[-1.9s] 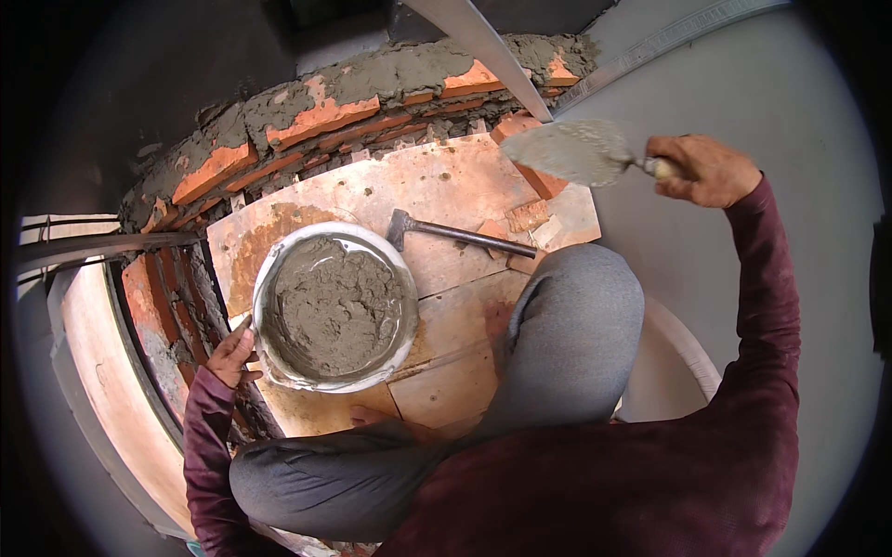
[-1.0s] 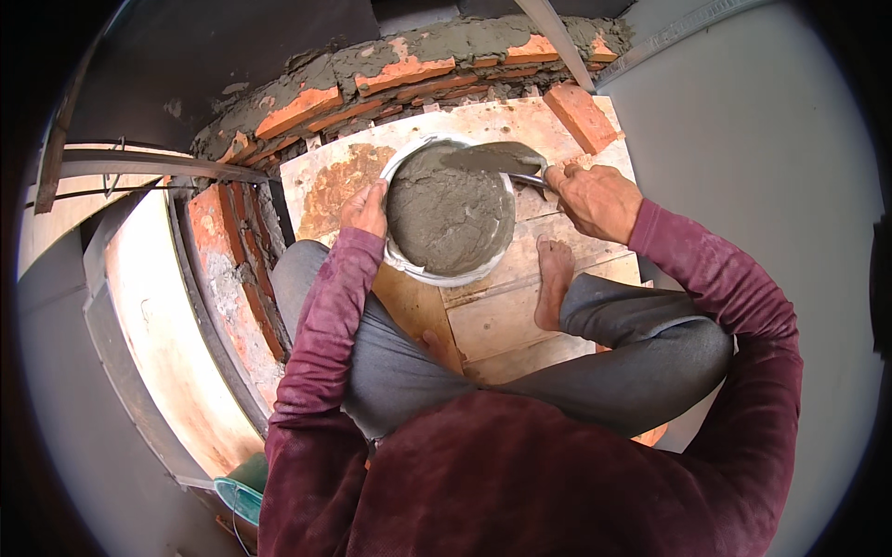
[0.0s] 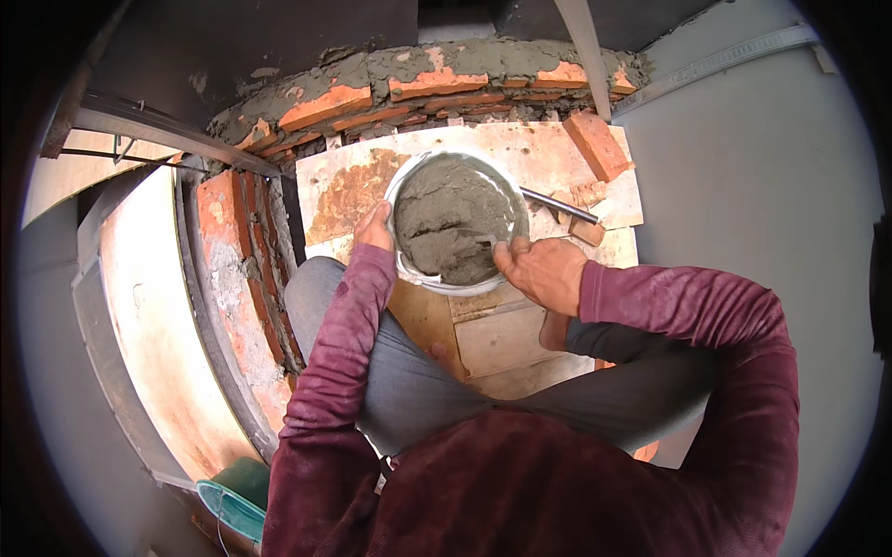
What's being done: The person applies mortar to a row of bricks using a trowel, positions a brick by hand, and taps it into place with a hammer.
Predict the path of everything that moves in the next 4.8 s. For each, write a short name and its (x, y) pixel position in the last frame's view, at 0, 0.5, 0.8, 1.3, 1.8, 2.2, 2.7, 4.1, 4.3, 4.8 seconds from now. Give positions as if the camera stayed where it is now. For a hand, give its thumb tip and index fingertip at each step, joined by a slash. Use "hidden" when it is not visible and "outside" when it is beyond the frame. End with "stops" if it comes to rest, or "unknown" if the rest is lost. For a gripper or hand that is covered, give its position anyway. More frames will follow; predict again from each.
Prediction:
metal trowel with pale handle: (481, 246) (478, 233) (497, 200) (487, 238) (495, 248) (490, 253) (494, 226) (534, 208) (534, 209) (528, 224)
white bucket of mortar: (456, 221) (463, 221) (465, 221) (458, 220) (460, 220) (468, 220) (475, 217) (460, 223) stops
left hand: (380, 204)/(385, 201) (391, 204)/(397, 202) (393, 203)/(398, 202) (383, 200)/(389, 198) (390, 205)/(395, 201) (398, 199)/(408, 198) (405, 194)/(411, 197) (392, 205)/(400, 201) (399, 202)/(407, 199) (396, 205)/(407, 206)
right hand: (527, 274)/(517, 250) (527, 248)/(535, 235) (554, 239)/(553, 221) (529, 254)/(541, 252) (513, 272)/(522, 258) (537, 261)/(545, 248) (549, 252)/(552, 234) (605, 207)/(599, 195) (598, 192)/(593, 184) (589, 200)/(586, 191)

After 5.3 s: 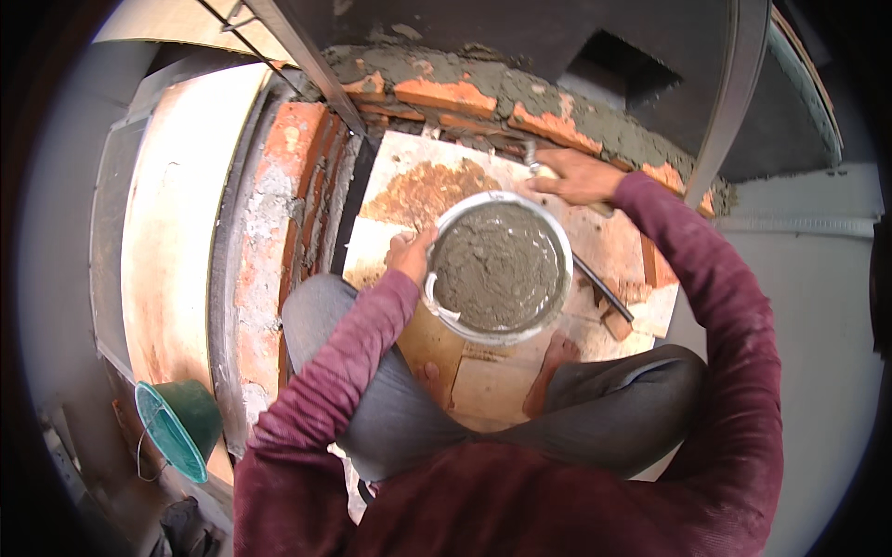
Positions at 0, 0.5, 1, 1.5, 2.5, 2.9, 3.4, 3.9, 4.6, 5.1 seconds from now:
metal trowel with pale handle: (527, 150) (467, 127) (464, 134) (595, 162) (561, 299) (576, 277) (572, 95) (553, 116) (549, 119) (545, 105)
white bucket of mortar: (498, 267) (507, 268) (519, 263) (500, 270) (522, 267) (503, 267) stops
left hand: (427, 231)/(407, 235) (441, 272)/(437, 258) (467, 265)/(462, 251) (412, 243)/(403, 248) (466, 221)/(464, 233) (431, 228)/(433, 243) (308, 205)/(288, 185) stops
right hand: (530, 185)/(535, 166) (469, 150)/(475, 150) (480, 156)/(486, 149) (633, 216)/(635, 226) (601, 307)/(606, 308) (624, 284)/(622, 297) (605, 136)/(617, 134) (573, 143)/(576, 159) (570, 150)/(578, 159) (569, 137)/(575, 144)

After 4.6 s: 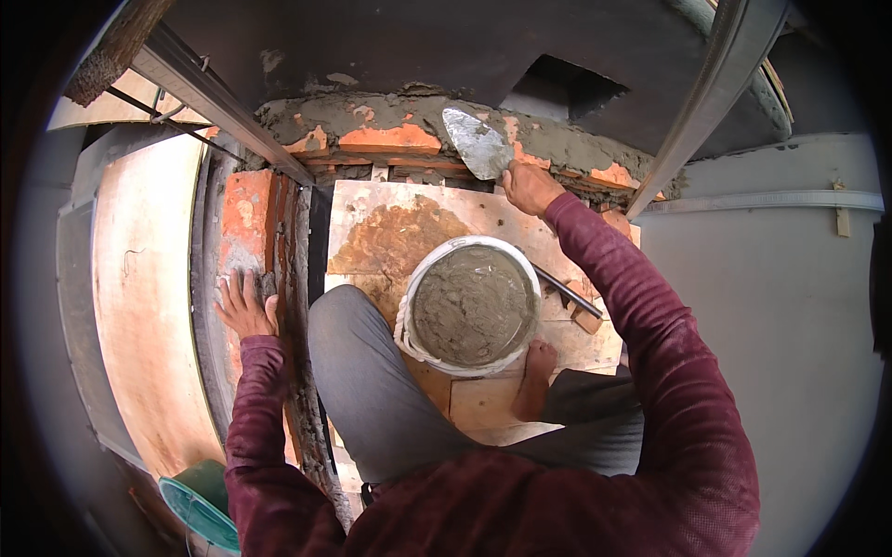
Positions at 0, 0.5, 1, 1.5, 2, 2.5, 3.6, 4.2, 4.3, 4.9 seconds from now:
metal trowel with pale handle: (479, 146) (473, 134) (463, 151) (510, 156) (473, 144) (503, 154) (450, 156) (421, 136) (424, 158) (509, 298)
right hand: (506, 174)/(515, 179) (503, 163)/(509, 166) (489, 171)/(485, 193) (536, 180)/(527, 197) (468, 186)/(469, 181) (510, 178)/(500, 194) (495, 186)/(511, 174) (432, 157)/(428, 179) (448, 175)/(454, 197) (555, 343)/(549, 321)

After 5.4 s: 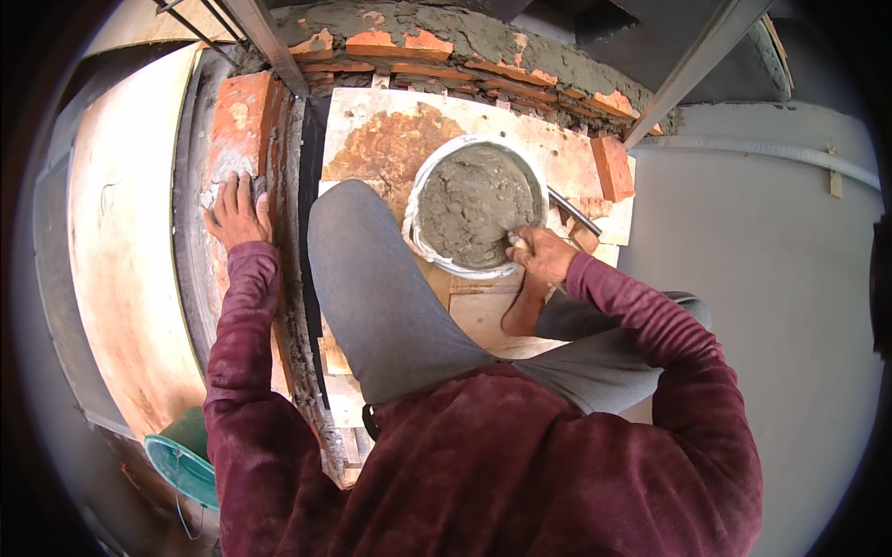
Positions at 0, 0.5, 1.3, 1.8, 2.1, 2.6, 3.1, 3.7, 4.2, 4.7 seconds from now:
metal trowel with pale handle: (502, 231) (494, 238) (363, 9) (343, 19) (376, 12) (315, 44) (403, 30) (540, 193) (499, 242) (492, 239)
right hand: (513, 252)/(515, 232) (516, 272)/(512, 255) (425, 42)/(424, 35) (385, 34)/(395, 33) (414, 26)/(428, 29) (352, 39)/(364, 49) (440, 41)/(454, 44) (582, 233)/(589, 216) (525, 271)/(523, 254) (536, 269)/(521, 252)

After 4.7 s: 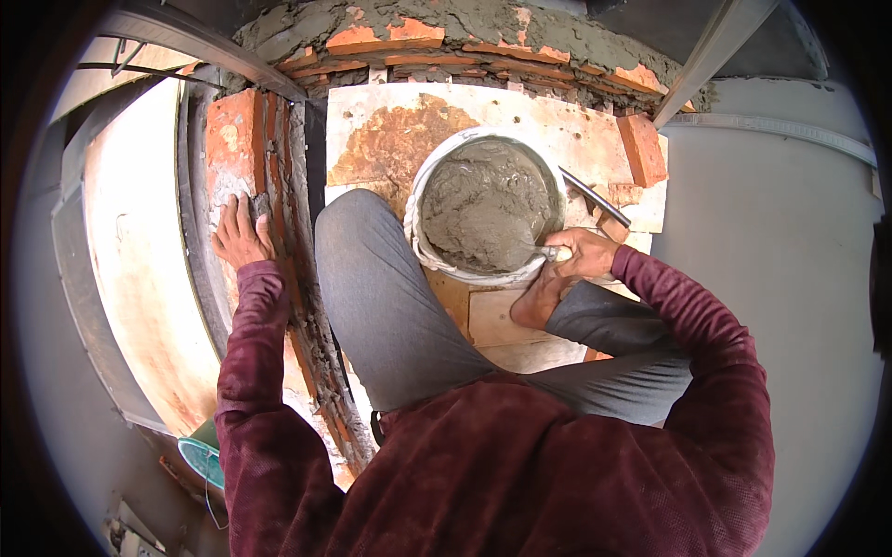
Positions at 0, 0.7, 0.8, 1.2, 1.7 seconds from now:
metal trowel with pale handle: (507, 240) outside outside (332, 44) (304, 30)
right hand: (555, 272)/(540, 252) (448, 12)/(451, 2) (445, 9)/outside (354, 70)/(359, 85) (335, 39)/(356, 46)

